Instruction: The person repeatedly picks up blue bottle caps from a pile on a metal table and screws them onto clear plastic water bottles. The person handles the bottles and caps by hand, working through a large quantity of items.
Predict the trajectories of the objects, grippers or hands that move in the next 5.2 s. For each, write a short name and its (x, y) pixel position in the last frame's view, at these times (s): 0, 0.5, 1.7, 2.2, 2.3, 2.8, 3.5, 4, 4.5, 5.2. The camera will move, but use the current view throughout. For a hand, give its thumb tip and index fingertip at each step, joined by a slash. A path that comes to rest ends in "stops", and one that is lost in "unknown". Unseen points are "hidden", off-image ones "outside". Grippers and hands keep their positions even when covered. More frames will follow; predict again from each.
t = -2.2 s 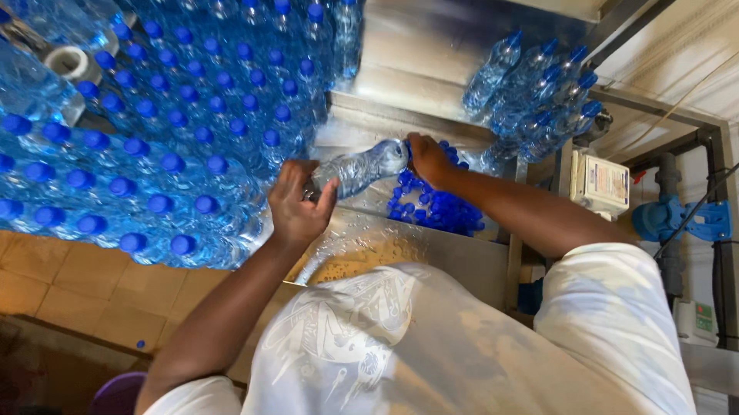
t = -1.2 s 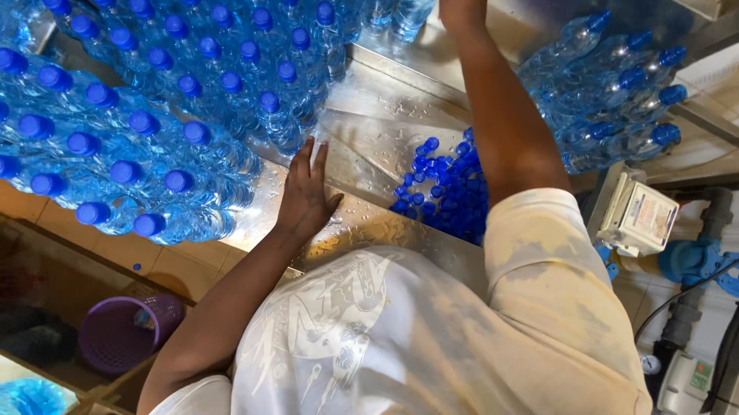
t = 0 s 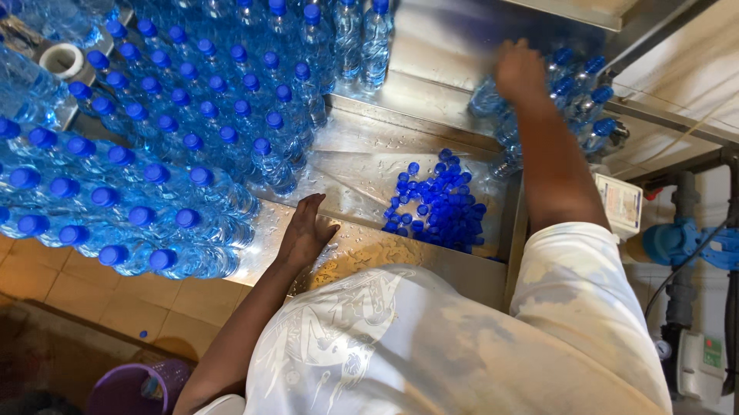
clear water bottle with blue cap: (492, 92) (337, 204) (355, 185) (347, 81) (340, 78) (349, 78) (320, 169) (351, 105) (347, 61) (340, 76)
left hand: (342, 230)/(328, 194) (284, 189)/(310, 183) (344, 205)/(335, 185) (344, 215)/(308, 166) (335, 219)/(301, 173) (333, 225)/(311, 178) (350, 215)/(348, 189) (331, 257)/(309, 213) (335, 260)/(307, 209) (327, 253)/(308, 210)
right hand: (503, 62)/(503, 56) (378, 160)/(368, 167) (388, 157)/(399, 179) (328, 65)/(340, 53) (325, 43)/(338, 37) (376, 121)/(389, 96) (332, 156)/(312, 149) (326, 114)/(357, 92) (326, 85)/(369, 53) (397, 168)/(398, 161)

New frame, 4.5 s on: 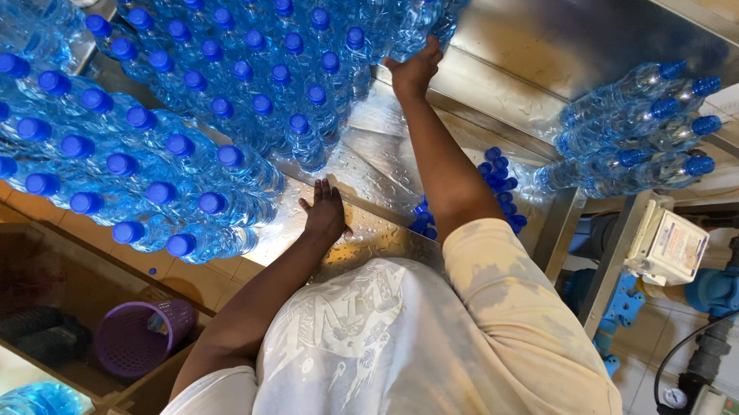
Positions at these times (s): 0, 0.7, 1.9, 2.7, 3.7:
clear water bottle with blue cap: (413, 29) (416, 46) stops
clear water bottle with blue cap: (583, 171) (583, 171) (537, 168) (371, 200) (419, 210)
left hand: (355, 243)/(333, 185) (349, 235)/(334, 186) (375, 190)/(362, 164) (324, 187)/(330, 190) (403, 282)/(424, 271)
right hand: (377, 49)/(435, 18) (438, 155)/(440, 148) (570, 166)/(577, 175) (418, 185)/(430, 175) (433, 169)/(451, 192)

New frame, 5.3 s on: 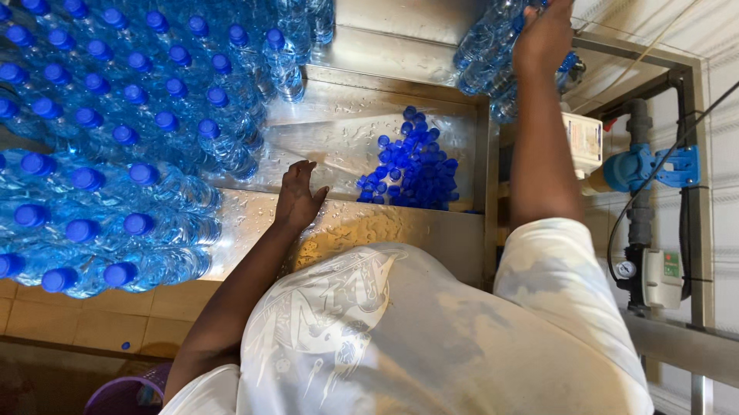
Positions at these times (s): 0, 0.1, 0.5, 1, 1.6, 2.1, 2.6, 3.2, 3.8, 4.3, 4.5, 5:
clear water bottle with blue cap: (491, 60) (491, 60) (484, 68) (332, 184) (310, 201) (320, 176) (314, 140) (275, 92) stops
clear water bottle with blue cap: hidden hidden hidden (534, 93) (534, 93) (534, 93) (534, 93) (534, 93) (531, 93) (520, 99) (454, 116) (304, 197)
left hand: (333, 189)/(320, 158) (333, 189)/(320, 158) (330, 185)/(314, 157) (282, 179)/(300, 182) (280, 197)/(286, 200) (287, 184)/(286, 189) (306, 193)/(293, 158) (295, 196)/(271, 171) (313, 189)/(293, 161) (314, 188)/(293, 161) (308, 174)/(294, 164) (249, 186)/(268, 186)
right hand: outside outside (513, 28)/(522, 14) (375, 147)/(356, 139) (333, 156)/(328, 147) (347, 136)/(359, 146) (330, 102)/(341, 119) (330, 164)/(319, 136) (568, 42)/(561, 48) (546, 50)/(557, 57) (474, 88)/(483, 99) (353, 158)/(340, 150)

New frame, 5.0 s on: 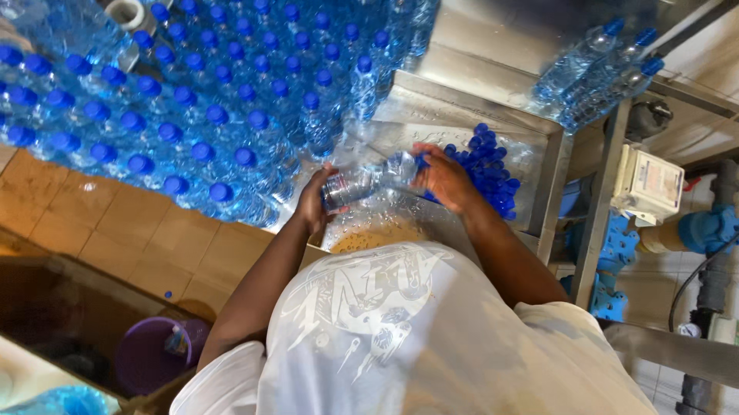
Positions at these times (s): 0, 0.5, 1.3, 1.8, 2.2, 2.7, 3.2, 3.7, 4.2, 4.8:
clear water bottle with blue cap: (369, 181) (378, 183) (388, 168) (367, 129) (357, 101) stops
clear water bottle with blue cap: (574, 63) (574, 63) (574, 63) (574, 63) (574, 63) (574, 63) (569, 68) (462, 115) (399, 177) (374, 171)
left hand: (326, 160)/(339, 167) (347, 172)/(343, 174) (347, 162)/(346, 168) (371, 162)/(349, 145) (388, 138)/(371, 114) (384, 146)/(374, 139) (391, 167)/(386, 159) (362, 147)/(373, 156) (380, 178)/(371, 163) (337, 161)/(340, 165)
right hand: (422, 152)/(411, 145) (413, 137)/(412, 151) (436, 137)/(422, 145) (366, 112)/(368, 108) (392, 172)/(390, 158) (433, 178)/(442, 160) (482, 100)/(493, 89) (503, 106)/(498, 116) (433, 150)/(417, 158) (411, 131)/(412, 145)

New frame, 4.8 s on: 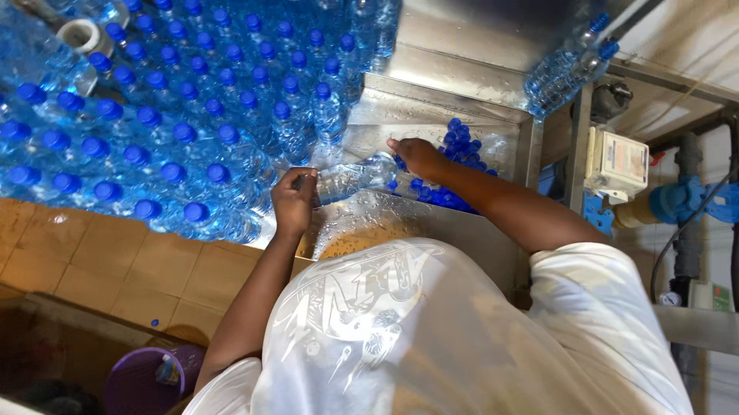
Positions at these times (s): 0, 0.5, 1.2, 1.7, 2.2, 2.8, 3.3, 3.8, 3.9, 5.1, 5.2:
clear water bottle with blue cap: (352, 180) (345, 191) (342, 143) (319, 134) stops
clear water bottle with blue cap: (570, 83) (570, 83) (570, 83) (570, 83) (570, 83) hidden hidden (376, 190) (364, 188) (342, 182) (309, 173)
left hand: (314, 172)/(318, 176) (314, 180)/(320, 183) (340, 168)/(324, 150) (351, 164)/(342, 139) (369, 178)/(364, 173) (368, 184)/(364, 178) (372, 165)/(371, 161) (342, 175)/(348, 187) (340, 186)/(334, 183) (332, 208)/(321, 179) (325, 201)/(306, 179)
right hand: (386, 137)/(389, 150) (389, 159)/(378, 150) (350, 121)/(354, 122) (370, 185)/(365, 172) (384, 191)/(374, 181) unknown

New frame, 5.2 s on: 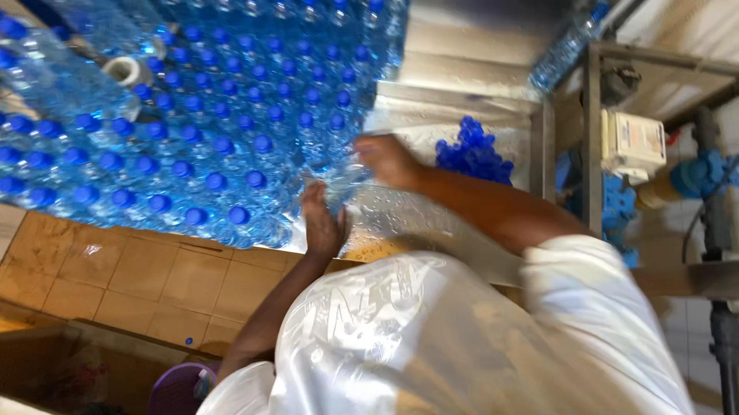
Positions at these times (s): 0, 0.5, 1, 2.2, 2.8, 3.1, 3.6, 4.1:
clear water bottle with blue cap: (338, 179) (308, 177) stops
clear water bottle with blue cap: (566, 52) (566, 52) (566, 52) (401, 188) (379, 185) (375, 217) (370, 218) (365, 211)
left hand: (353, 206)/(334, 185) (363, 212)/(363, 208) (385, 195)/(385, 191) (357, 171)/(366, 184) (343, 201)/(339, 194) (326, 220)/(344, 228) (324, 230)/(336, 237) (323, 224)/(333, 233)
right hand: (354, 151)/(352, 153) (354, 160)/(360, 154) (451, 132)/(452, 136) (438, 161)/(430, 166) (403, 143)/(396, 149) (415, 194)/(392, 183) (397, 181)/(388, 175) (406, 170)/(406, 175)

